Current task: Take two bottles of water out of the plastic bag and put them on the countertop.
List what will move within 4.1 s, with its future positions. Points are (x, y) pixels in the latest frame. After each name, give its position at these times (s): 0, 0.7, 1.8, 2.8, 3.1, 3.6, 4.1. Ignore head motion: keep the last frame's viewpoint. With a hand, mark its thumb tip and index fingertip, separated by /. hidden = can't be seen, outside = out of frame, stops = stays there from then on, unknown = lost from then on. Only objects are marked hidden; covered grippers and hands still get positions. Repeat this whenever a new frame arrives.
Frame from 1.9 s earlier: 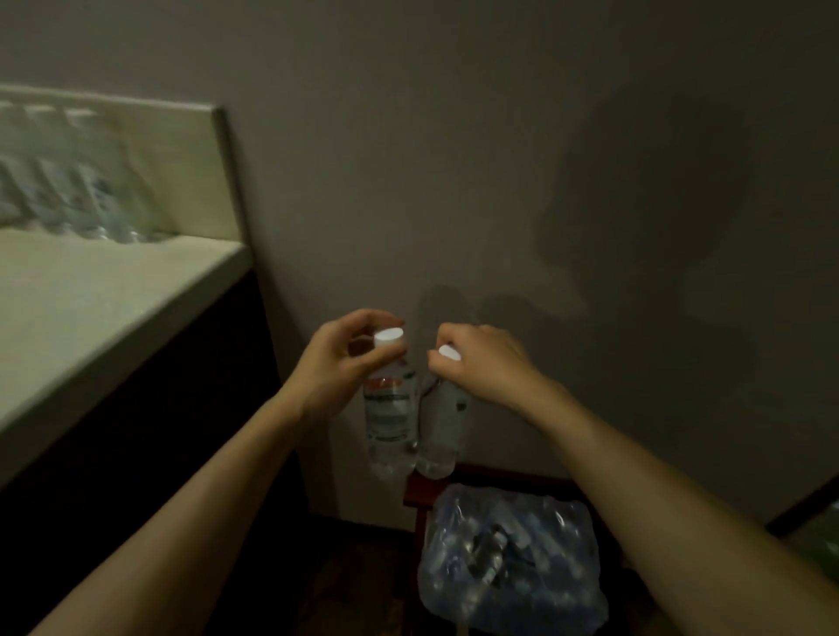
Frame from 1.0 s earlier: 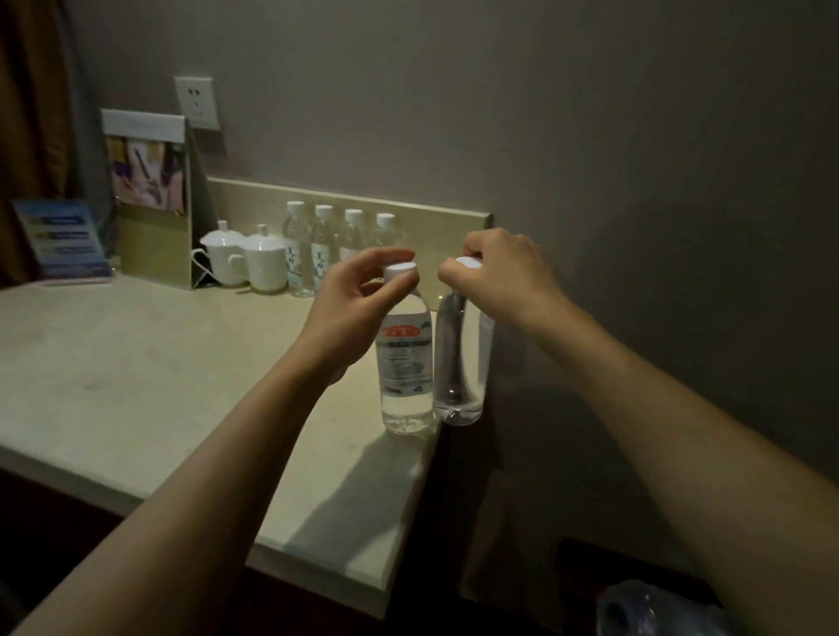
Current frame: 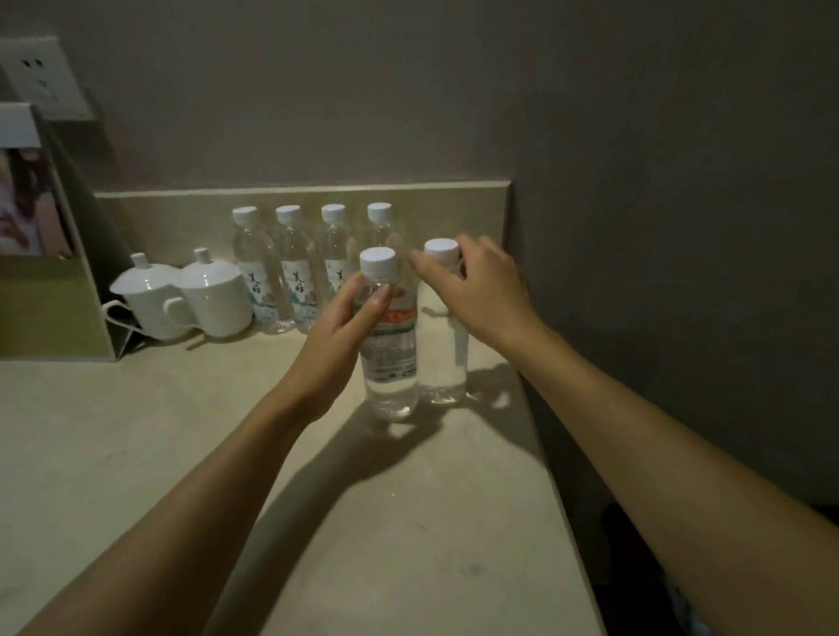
clear water bottle with white cap: (388, 336) (373, 337) (390, 319) (404, 291) (419, 277) (426, 267) (426, 264)
clear water bottle with white cap: (443, 324) (440, 327) (452, 315) (457, 290) (467, 275) (469, 266) (469, 262)
left hand: (389, 289)/(400, 268) (408, 354)/(393, 305) (407, 364)/(412, 332) (429, 334)/(413, 317) (436, 321)/(416, 306) (440, 312)/(421, 307) (439, 310)/(424, 318)
right hand: (413, 250)/(440, 270) (432, 368)/(453, 326) (433, 364)/(456, 333) (445, 341)/(475, 323) (452, 324)/(480, 311) (452, 313)/(482, 299) (454, 311)/(485, 294)

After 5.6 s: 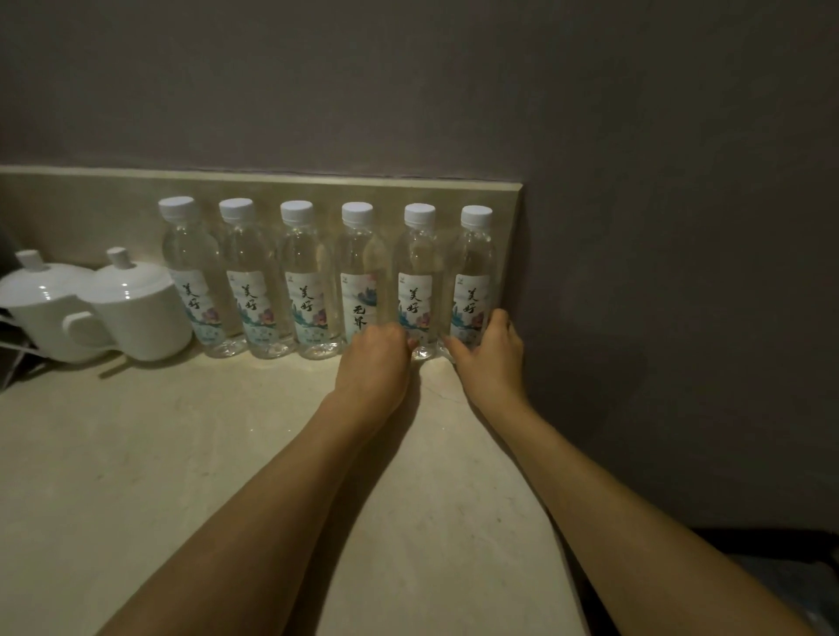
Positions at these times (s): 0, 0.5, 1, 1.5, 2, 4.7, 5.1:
left hand: (415, 336)/(403, 348) (431, 338)/(414, 362) (732, 432)/(697, 474) outside outside outside (826, 632)/outside
right hand: (448, 335)/(481, 317) (471, 338)/(497, 317) (737, 442)/(720, 472) outside outside outside outside

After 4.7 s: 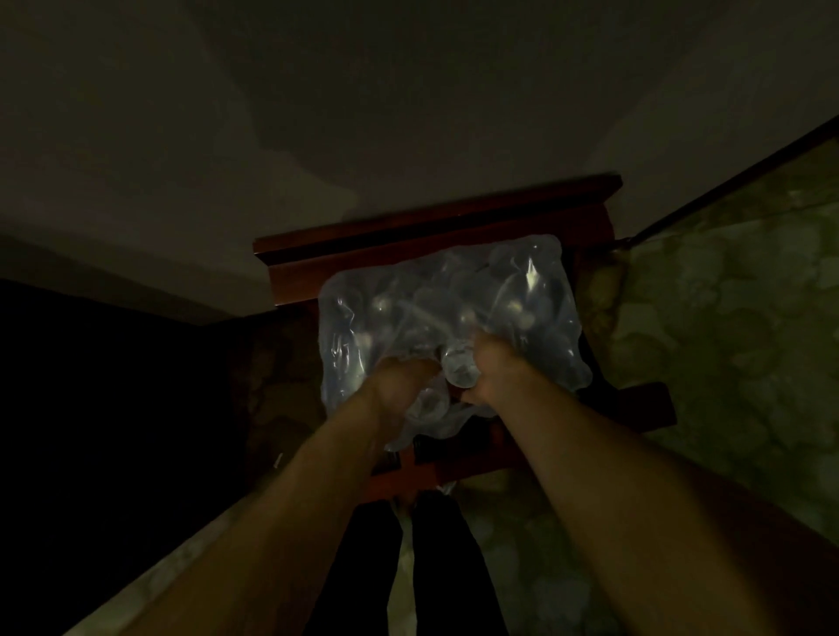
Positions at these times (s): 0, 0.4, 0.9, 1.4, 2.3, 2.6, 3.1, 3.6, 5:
clear water bottle with white cap: (425, 397) (401, 378) (383, 391) (229, 267) hidden hidden hidden hidden hidden
clear water bottle with white cap: (460, 363) (452, 375) (463, 385) (416, 291) hidden hidden hidden hidden hidden
left hand: (438, 365)/(448, 370) (423, 353)/(422, 365) (405, 373)/(396, 380) (267, 227)/(298, 252) unknown
right hand: (465, 331)/(451, 344) (431, 341)/(433, 352) (437, 347)/(444, 364) (369, 240)/(377, 266) unknown

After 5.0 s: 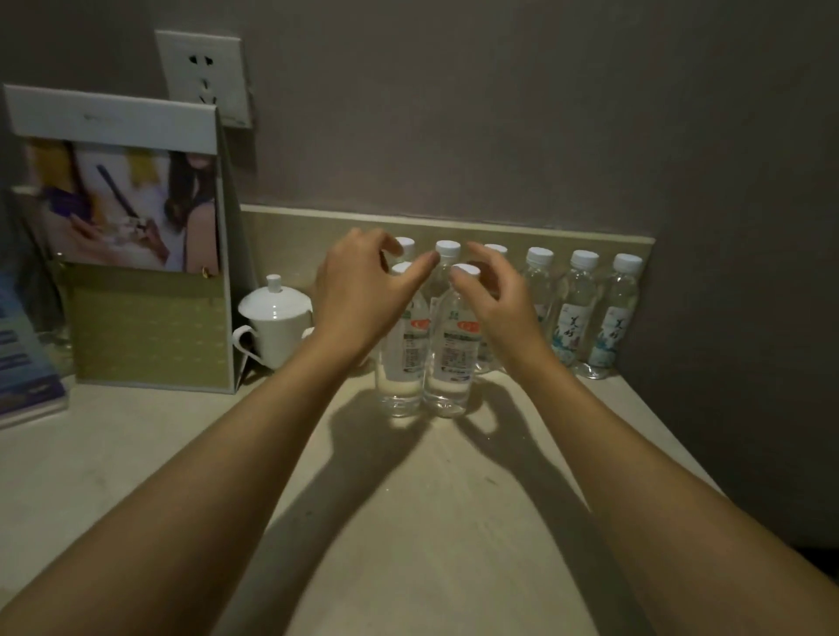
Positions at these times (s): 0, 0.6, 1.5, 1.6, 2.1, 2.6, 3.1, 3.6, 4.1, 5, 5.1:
clear water bottle with white cap: (402, 344) (401, 337) (399, 336) (399, 335) (398, 330) (395, 326) stops
clear water bottle with white cap: (455, 342) (452, 342) (456, 340) (454, 339) (449, 338) (444, 329) stops
left hand: (438, 247)/(403, 248) (422, 293)/(397, 280) (431, 312)/(396, 290) (424, 316)/(393, 284) (418, 346)/(378, 319) (405, 378)/(381, 366) (402, 372)/(382, 368) (399, 373)/(380, 367) (400, 374)/(381, 369) (408, 372)/(386, 382) (421, 369)/(408, 390)
right hand: (450, 267)/(464, 242) (421, 324)/(465, 302) (428, 378)/(463, 342) (427, 375)/(459, 351) (423, 385)/(455, 357) (414, 374)/(452, 350) (418, 371)/(450, 353) (420, 372)/(446, 354) (421, 373)/(453, 359) (430, 366)/(463, 359) (447, 360)/(473, 355)

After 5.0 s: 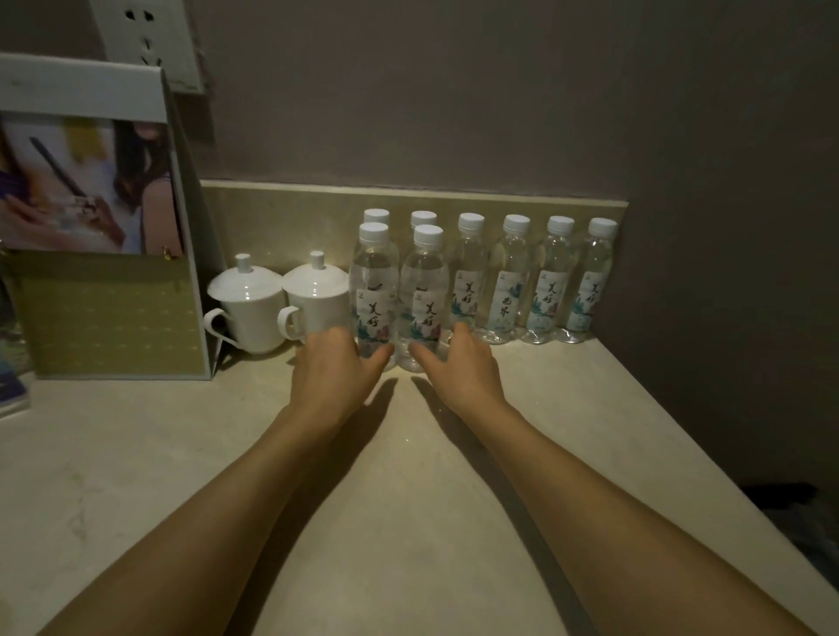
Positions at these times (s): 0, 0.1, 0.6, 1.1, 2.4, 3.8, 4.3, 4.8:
clear water bottle with white cap: hidden hidden hidden hidden hidden (754, 575) (794, 573) outside
left hand: (389, 346)/(367, 358) (402, 342)/(390, 364) (833, 394)/(824, 430) outside outside unknown
right hand: (411, 339)/(443, 330) (428, 332)/(454, 326) (801, 397)/(785, 414) outside outside (782, 607)/(775, 596) (807, 569)/(802, 575) outside/(824, 556)

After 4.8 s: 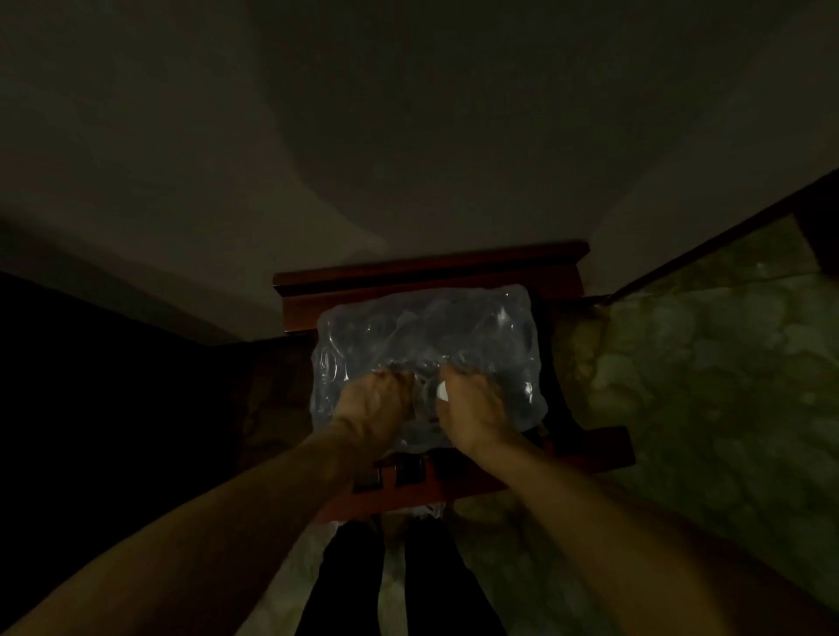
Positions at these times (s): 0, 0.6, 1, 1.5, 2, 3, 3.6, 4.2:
clear water bottle with white cap: hidden (398, 347) (385, 309) (190, 164) hidden hidden hidden hidden
clear water bottle with white cap: (444, 392) (459, 367) (457, 320) (371, 215) hidden hidden hidden hidden
left hand: (396, 404)/(402, 369) (408, 340)/(393, 306) (394, 272)/(384, 240) outside unknown
right hand: (441, 398)/(439, 370) (441, 332)/(463, 316) (422, 265)/(458, 258) (294, 81)/(373, 77) unknown

